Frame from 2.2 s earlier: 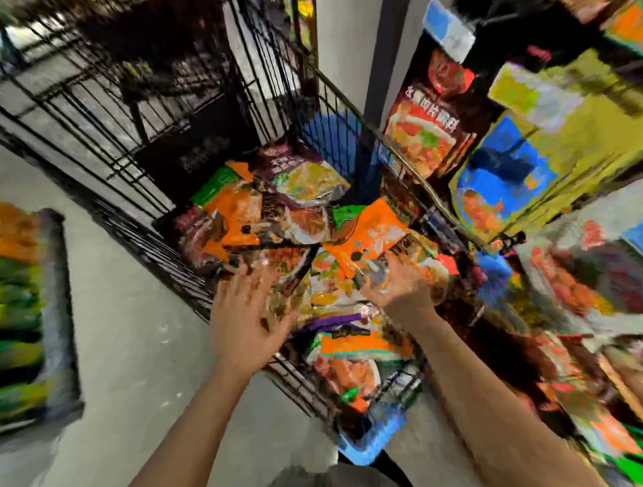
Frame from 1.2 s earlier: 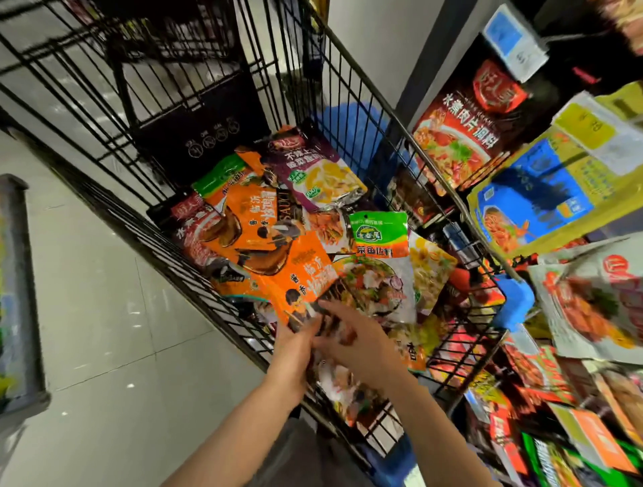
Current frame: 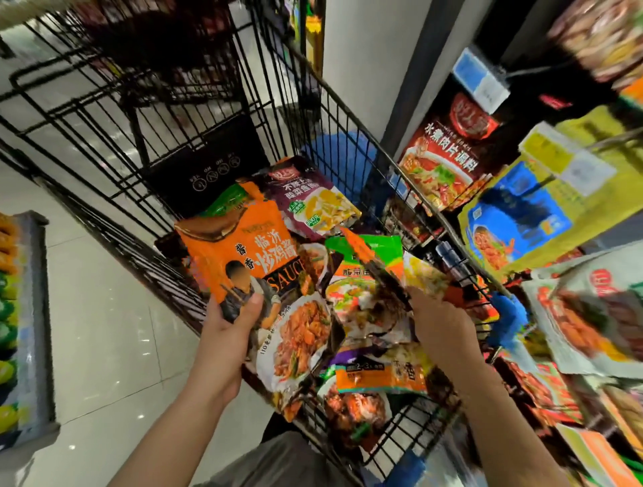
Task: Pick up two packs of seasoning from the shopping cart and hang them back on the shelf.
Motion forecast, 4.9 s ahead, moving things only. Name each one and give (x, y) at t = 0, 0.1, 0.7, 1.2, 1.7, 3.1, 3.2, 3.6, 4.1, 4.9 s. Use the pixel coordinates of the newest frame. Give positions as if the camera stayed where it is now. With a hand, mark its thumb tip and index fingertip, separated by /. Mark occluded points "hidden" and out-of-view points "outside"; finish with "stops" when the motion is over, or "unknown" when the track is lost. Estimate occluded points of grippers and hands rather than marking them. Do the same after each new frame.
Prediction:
orange chicken sauce packet: (266, 296) (286, 303) (330, 309) (290, 314) (278, 305) hidden hidden hidden hidden outside
orange chicken sauce packet: (380, 271) (412, 261) (340, 303) (300, 306) (287, 300) (262, 278) (258, 276) (308, 280) (486, 425) outside
magenta fish seasoning packet: (306, 199) (306, 199) (306, 199) (306, 199) (304, 195) (316, 304) (315, 307) (408, 331) outside hidden
left hand: (262, 294)/(251, 275) (282, 293)/(272, 275) (346, 320)/(305, 282) (280, 302)/(256, 271) (271, 301)/(246, 267) (292, 308)/(254, 260) (287, 315)/(254, 262) (346, 340)/(310, 246) outside/(490, 357) outside
right hand: (418, 305)/(404, 275) (438, 303)/(431, 290) (334, 360)/(336, 324) (342, 256)/(351, 239) (298, 238)/(317, 205) (302, 333)/(316, 311) (336, 322)/(372, 288) (431, 415)/(477, 348) outside unknown

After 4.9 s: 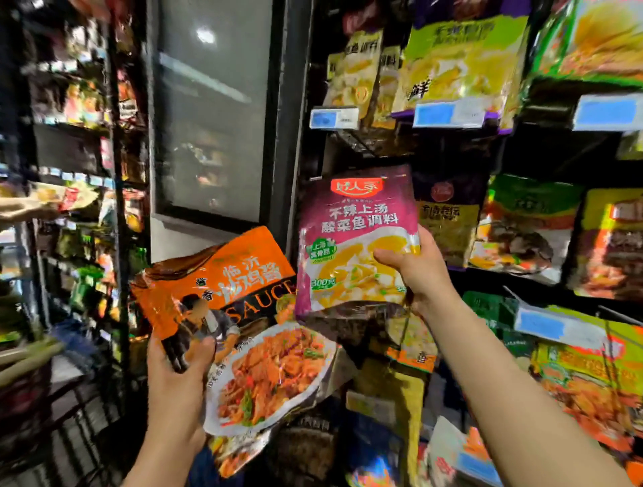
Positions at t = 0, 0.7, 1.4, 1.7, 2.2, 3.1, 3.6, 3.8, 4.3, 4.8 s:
orange chicken sauce packet: (236, 356) (216, 331) (210, 326) (206, 333) (237, 339) (539, 354) (622, 360) outside outside outside
orange chicken sauce packet: (236, 331) (217, 311) (211, 305) (210, 318) (239, 321) outside outside outside outside outside
magenta fish seasoning packet: (359, 241) (352, 193) (350, 197) (354, 202) (359, 203) (339, 216) stops
left hand: (208, 336)/(181, 310) (181, 308)/(146, 283) (171, 310)/(144, 283) (170, 315)/(139, 289) (203, 319)/(171, 295) (543, 325)/(490, 295) (586, 331)/(580, 304) (620, 321)/(604, 292) outside/(633, 293) outside/(628, 280)
right hand: (371, 257)/(386, 228) (351, 198)/(362, 176) (343, 203)/(367, 181) (352, 207)/(383, 190) (359, 217)/(388, 193) outside outside outside outside outside

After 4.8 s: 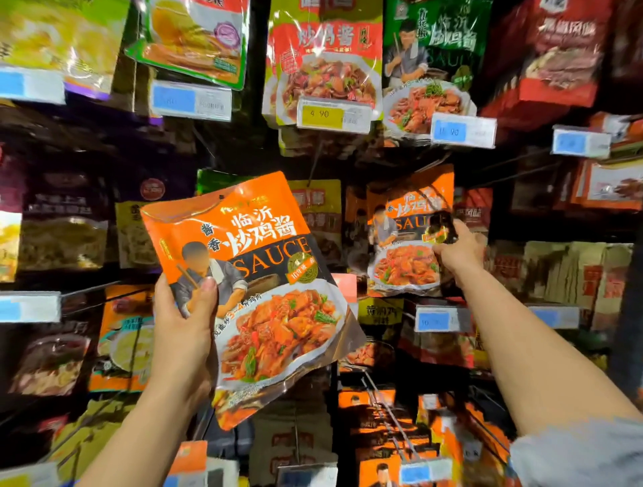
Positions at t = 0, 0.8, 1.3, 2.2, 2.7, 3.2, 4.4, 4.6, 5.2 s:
orange chicken sauce packet: (255, 296) (441, 244) (439, 231) (383, 228) hidden hidden hidden hidden hidden
orange chicken sauce packet: (412, 231) (374, 225) (374, 225) hidden hidden hidden hidden hidden hidden
left hand: (208, 278)/(195, 254) (337, 298)/(323, 265) (340, 311)/(324, 272) (320, 309)/(308, 271) outside unknown
right hand: (438, 244)/(455, 220) (485, 271)/(503, 233) (478, 255)/(495, 225) (402, 262)/(404, 238) outside outside outside outside outside

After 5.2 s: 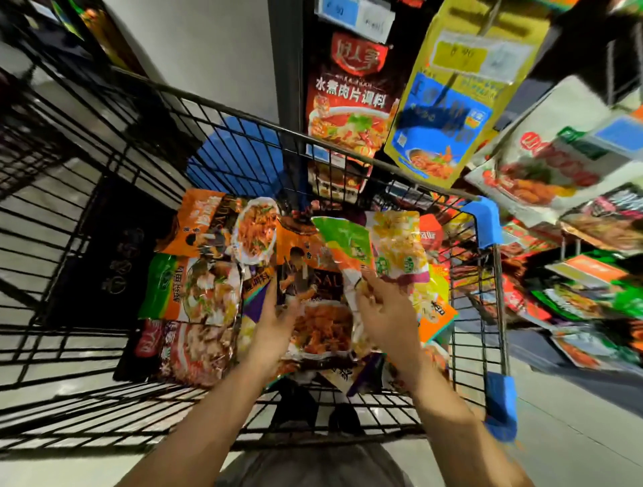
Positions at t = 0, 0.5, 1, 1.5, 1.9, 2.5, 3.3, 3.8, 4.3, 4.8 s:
orange chicken sauce packet: (313, 296) (277, 261) (252, 255) (226, 249) (241, 234) (299, 244) (269, 219) hidden hidden hidden
green and white fish seasoning packet: (349, 266) (321, 297) (299, 291) (274, 290) (297, 284) (313, 286) (291, 257) (240, 140) hidden hidden
magenta fish seasoning packet: (392, 246) (392, 246) (392, 246) (375, 242) (405, 257) (376, 287) (389, 307) (535, 142) hidden hidden
left hand: (294, 295)/(274, 272) (320, 313)/(276, 272) (292, 310)/(265, 268) (262, 294)/(232, 265) (274, 290)/(242, 256) (334, 294)/(300, 265) (308, 292)/(271, 243) (265, 181)/(124, 59) unknown
right hand: (356, 294)/(360, 269) (337, 310)/(334, 276) (314, 289)/(326, 261) (373, 278)/(371, 249) (417, 266)/(426, 270) (344, 323)/(343, 305) (381, 307)/(422, 257) (522, 176)/(622, 28) unknown

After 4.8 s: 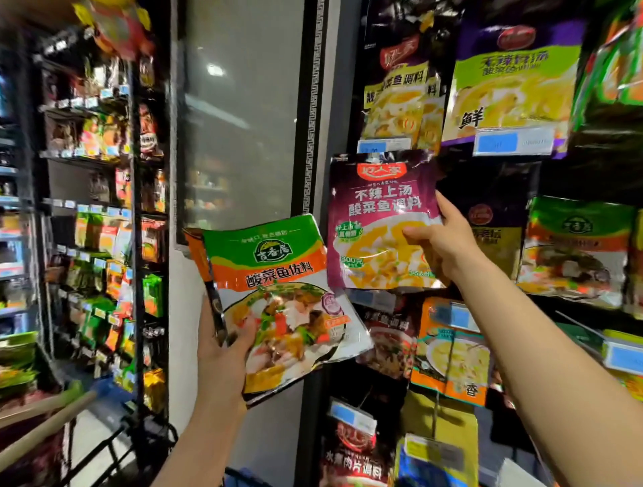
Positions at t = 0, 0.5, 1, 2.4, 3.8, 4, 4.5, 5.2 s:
orange chicken sauce packet: (201, 263) (209, 262) (200, 265) (537, 329) (581, 318) (583, 322) outside outside
green and white fish seasoning packet: (281, 301) (281, 294) (276, 296) outside (633, 248) stops
magenta fish seasoning packet: (385, 221) (400, 229) (392, 224) (387, 238) stops
left hand: (253, 314)/(216, 286) (257, 305)/(228, 273) (251, 311)/(218, 281) (511, 354)/(459, 309) (524, 337)/(485, 294) (512, 345)/(481, 296) outside outside
right hand: (402, 237)/(413, 194) (414, 243)/(427, 205) (401, 224)/(419, 185) outside (633, 267)/outside (637, 267)/outside outside outside

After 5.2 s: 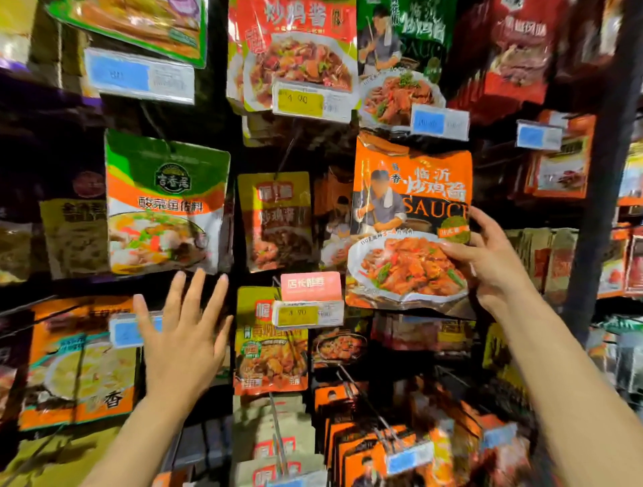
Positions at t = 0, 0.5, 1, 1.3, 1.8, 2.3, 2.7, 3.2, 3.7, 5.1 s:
orange chicken sauce packet: (412, 223) (417, 215) (371, 224) (366, 223) (322, 240) hidden hidden hidden hidden hidden
left hand: (227, 317)/(219, 276) (225, 316)/(219, 280) (224, 311)/(220, 277) (228, 313)/(222, 280) (168, 363)/(182, 322) outside unknown
right hand: (439, 252)/(462, 213) (445, 243)/(465, 209) (390, 237)/(416, 214) (379, 236)/(400, 228) (270, 337)/(268, 318) outside unknown

